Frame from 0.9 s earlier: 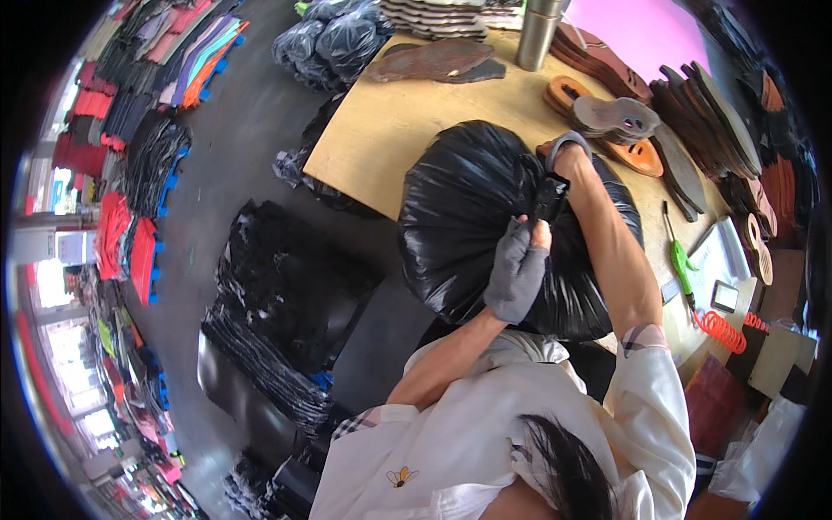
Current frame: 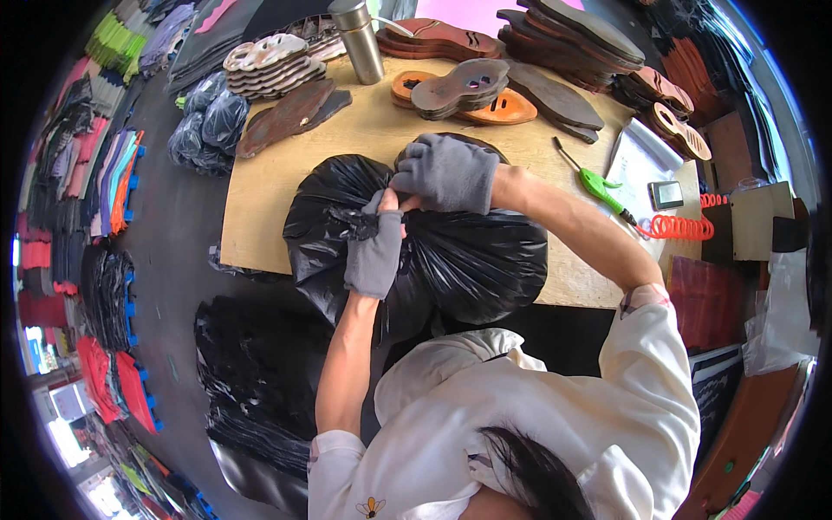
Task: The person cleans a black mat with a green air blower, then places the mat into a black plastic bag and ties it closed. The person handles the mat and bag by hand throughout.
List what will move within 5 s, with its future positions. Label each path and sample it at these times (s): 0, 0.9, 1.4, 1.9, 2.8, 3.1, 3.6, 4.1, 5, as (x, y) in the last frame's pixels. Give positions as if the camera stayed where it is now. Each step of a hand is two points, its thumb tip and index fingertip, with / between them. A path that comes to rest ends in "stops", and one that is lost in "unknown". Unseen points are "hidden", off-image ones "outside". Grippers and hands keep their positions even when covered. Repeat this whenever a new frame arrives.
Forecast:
yellow label backing sheet: (654, 242) (654, 242) (654, 242) (654, 242) (654, 242) (654, 242) (649, 259) (648, 250) (639, 242)
left hand: (389, 190)/(408, 202) (389, 244)/(384, 229) (374, 235)/(372, 217) (385, 248)/(385, 226) (488, 366)/(499, 356) (554, 359)/(558, 348) (612, 275)/(602, 283) (609, 259)/(608, 259) (628, 255)/(623, 254)
right hand: (412, 213)/(411, 189) (393, 217)/(374, 212) (385, 220)/(365, 228) (386, 221)/(371, 220) (574, 291)/(571, 293) (624, 306)/(628, 307) (630, 277)/(625, 276) (628, 278)/(639, 266) (628, 266)/(631, 261)

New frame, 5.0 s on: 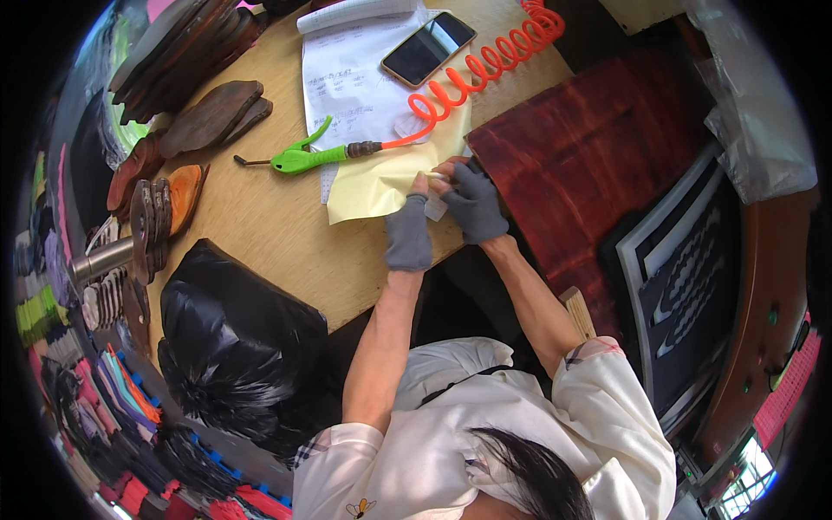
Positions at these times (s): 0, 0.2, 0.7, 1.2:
yellow label backing sheet: (387, 177) (393, 181) (408, 183) (415, 177)
small white sticker label: (437, 204) (434, 215) (461, 248) (230, 411)
left hand: (418, 177)/(421, 173) (408, 189)/(410, 184) (417, 206)/(419, 204) (413, 273)/(418, 270)
right hand: (435, 185)/(436, 174) (433, 198)/(437, 192) (481, 271)/(479, 269) (225, 380)/(221, 375)

